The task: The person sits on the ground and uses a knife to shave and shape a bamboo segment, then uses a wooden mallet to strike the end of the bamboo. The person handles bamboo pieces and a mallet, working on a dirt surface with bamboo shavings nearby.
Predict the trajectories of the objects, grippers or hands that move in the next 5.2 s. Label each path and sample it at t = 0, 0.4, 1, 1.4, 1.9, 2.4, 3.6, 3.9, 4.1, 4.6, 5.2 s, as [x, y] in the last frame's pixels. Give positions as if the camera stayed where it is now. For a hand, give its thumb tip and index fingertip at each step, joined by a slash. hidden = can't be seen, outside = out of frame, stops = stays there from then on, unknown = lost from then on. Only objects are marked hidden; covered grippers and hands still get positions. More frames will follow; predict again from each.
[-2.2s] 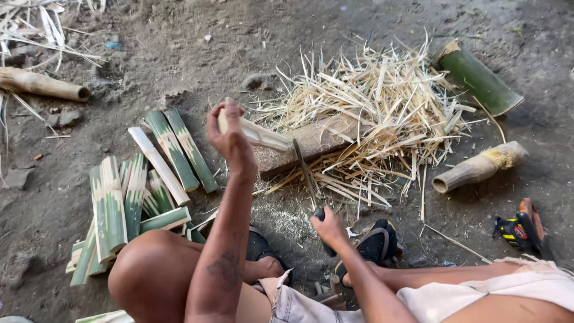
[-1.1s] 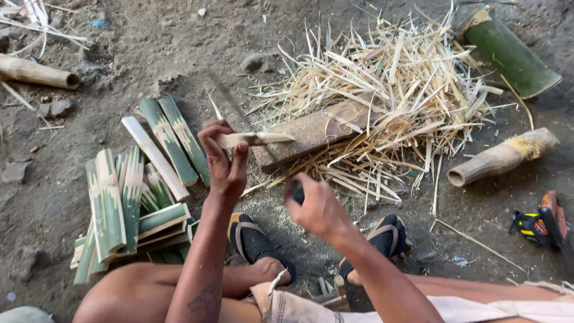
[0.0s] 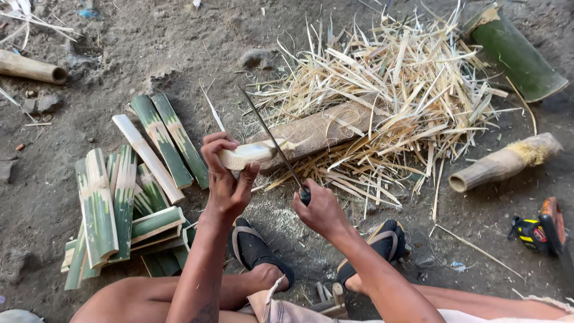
split bamboo slat: [255, 153] [251, 147] [251, 145] [255, 147] [249, 146] [255, 147] [249, 139] [240, 137] [235, 136] [242, 140] [242, 140]
black-handled knife: [278, 151] [291, 146] [279, 144] [269, 142] [273, 140] [278, 162] [260, 146] [294, 153] [295, 152] [275, 138] [284, 154]
left hand: [257, 161]/[231, 145] [248, 150]/[226, 141] [250, 145]/[226, 136] [257, 149]/[233, 140] [250, 149]/[224, 140] [255, 150]/[229, 142] [247, 134]/[220, 131] [228, 128]/[203, 126] [220, 128]/[197, 125] [237, 134]/[212, 133] [234, 133]/[209, 132]
right hand: [294, 197]/[304, 200] [301, 182]/[310, 185] [298, 198]/[304, 200] [288, 196]/[294, 196] [287, 197]/[294, 199] [289, 193]/[295, 196] [292, 200]/[295, 201] [301, 185]/[308, 187] [300, 185]/[305, 184] [288, 191]/[293, 193] [289, 183]/[294, 185]

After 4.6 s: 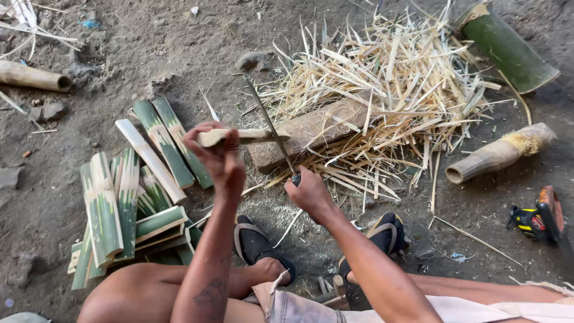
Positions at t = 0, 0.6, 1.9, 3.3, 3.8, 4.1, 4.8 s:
split bamboo slat: [242, 136] [242, 135] [236, 137] [287, 89] [222, 78] [202, 116] [130, 142]
black-handled knife: [274, 135] [283, 150] [294, 159] [348, 174] [296, 136] [273, 155] [268, 172]
left hand: [237, 130]/[213, 130] [234, 129]/[210, 129] [221, 134]/[198, 130] [307, 118]/[285, 108] [254, 67]/[225, 55] [220, 111]/[201, 111] [192, 168]/[168, 156]
right hand: [289, 186]/[294, 188] [289, 179]/[295, 180] [295, 187]/[299, 189] [329, 186]/[330, 188] [284, 158]/[283, 159] [269, 186]/[277, 186] [278, 199]/[288, 195]

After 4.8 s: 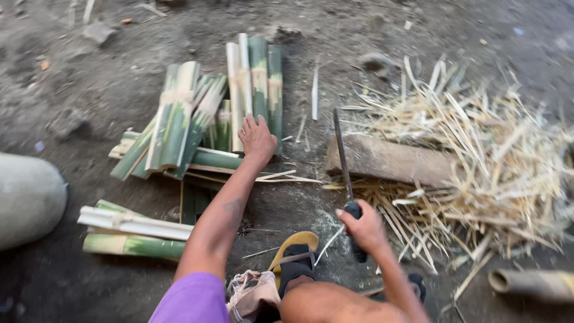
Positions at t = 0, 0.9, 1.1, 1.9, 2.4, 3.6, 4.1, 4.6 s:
split bamboo slat: [245, 83] hidden hidden hidden hidden [248, 97] stops
black-handled knife: [347, 184] [510, 256] [502, 244] [497, 244] stops
green bamboo tube: outside outside outside outside outside [443, 221] [450, 186] [493, 176]
left hand: [274, 136]/[260, 113] [498, 241]/[505, 231] [494, 264]/[503, 253] [563, 235]/[557, 220] [565, 218]/[540, 198] [469, 236]/[454, 189] [461, 240]/[507, 173] [495, 204]/[526, 131]
right hand: [340, 213]/[347, 214] [474, 252]/[492, 259] [498, 257]/[496, 255] [554, 228]/outside [563, 269]/outside [472, 231]/[434, 203] [455, 199]/[433, 197] [454, 238]/[471, 247]

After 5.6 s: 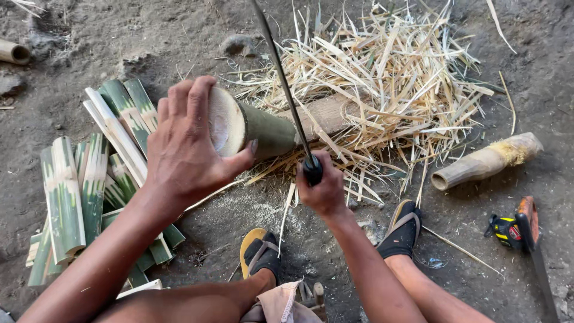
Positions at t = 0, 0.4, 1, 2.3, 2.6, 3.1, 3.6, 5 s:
black-handled knife: [289, 99] [282, 121] [278, 118] [273, 101] [266, 125] [267, 125] [268, 125] [337, 156]
green bamboo tube: [253, 130] [258, 116] [237, 120] [213, 129] [215, 125] [213, 123] [214, 121] [241, 122]
left hand: [248, 153]/[207, 79] [271, 147]/[231, 68] [254, 146]/[214, 70] [223, 148]/[170, 81] [228, 146]/[175, 78] [232, 144]/[179, 78] [231, 144]/[181, 78] [232, 152]/[213, 71]
right hand: [297, 169]/[306, 160] [288, 175]/[295, 170] [272, 169]/[278, 165] [274, 174]/[282, 172] [268, 174]/[272, 170] [267, 176]/[276, 170] [267, 177]/[273, 175] [317, 187]/[326, 186]

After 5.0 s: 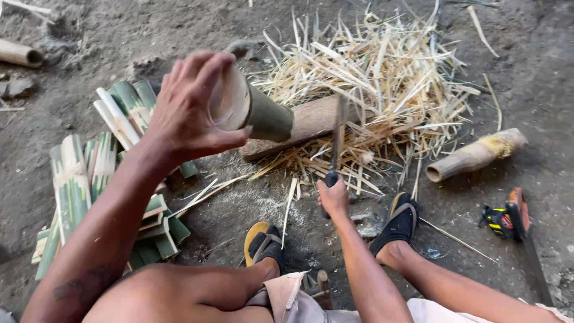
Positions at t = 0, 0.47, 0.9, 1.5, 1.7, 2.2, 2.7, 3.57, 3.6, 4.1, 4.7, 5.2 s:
black-handled knife: [335, 153] [277, 139] [273, 146] [298, 150] [289, 146] [261, 145] [271, 152] [304, 155] [303, 152] [285, 133] [263, 147] [249, 137]
green bamboo tube: [252, 109] [246, 123] [239, 134] [238, 135] [241, 132] [241, 128] [237, 127] [254, 122] [253, 123] [243, 135] stops
left hand: [243, 137]/[227, 62] [226, 125]/[196, 78] [206, 145]/[188, 105] [200, 144]/[185, 104] [207, 137]/[189, 98] [210, 127]/[191, 91] [205, 123]/[185, 90] [228, 143]/[208, 67] [228, 144]/[205, 67] [210, 151]/[198, 108] [203, 147]/[190, 107] [209, 141]/[194, 101]
right hand: [318, 183]/[326, 182] [296, 183]/[300, 173] [292, 189]/[293, 182] [302, 179]/[303, 172] [297, 181]/[300, 172] [284, 192]/[288, 182] [290, 187]/[293, 176] [298, 191]/[305, 185] [298, 189]/[305, 183] [295, 183]/[298, 171] [282, 197]/[285, 185] [278, 194]/[282, 182]

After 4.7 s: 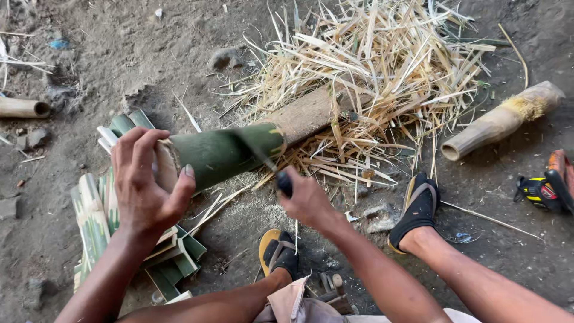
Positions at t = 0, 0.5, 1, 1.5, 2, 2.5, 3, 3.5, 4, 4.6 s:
black-handled knife: [260, 154] [244, 146] [241, 156] [291, 139] [282, 144] [261, 140] [284, 151] [281, 146] [303, 160] [303, 166]
green bamboo tube: [220, 155] [220, 152] [214, 148] [216, 147] [213, 141] [208, 140] [205, 134] [204, 131] [208, 126] [199, 139]
left hand: [185, 175]/[162, 138] [189, 168]/[165, 131] [178, 161]/[152, 130] [178, 155]/[153, 123] [177, 136]/[146, 114] [166, 133]/[138, 115] [156, 115]/[120, 109] [156, 105]/[116, 104] [191, 142]/[141, 72] [156, 123]/[133, 94]
right hand: [288, 201]/[290, 189] [284, 199]/[286, 186] [280, 195]/[281, 181] [298, 182]/[301, 167] [289, 185]/[293, 175] [288, 186]/[292, 172] [280, 183]/[286, 173] [277, 178]/[284, 169] [303, 191]/[307, 181] [305, 187]/[310, 188]

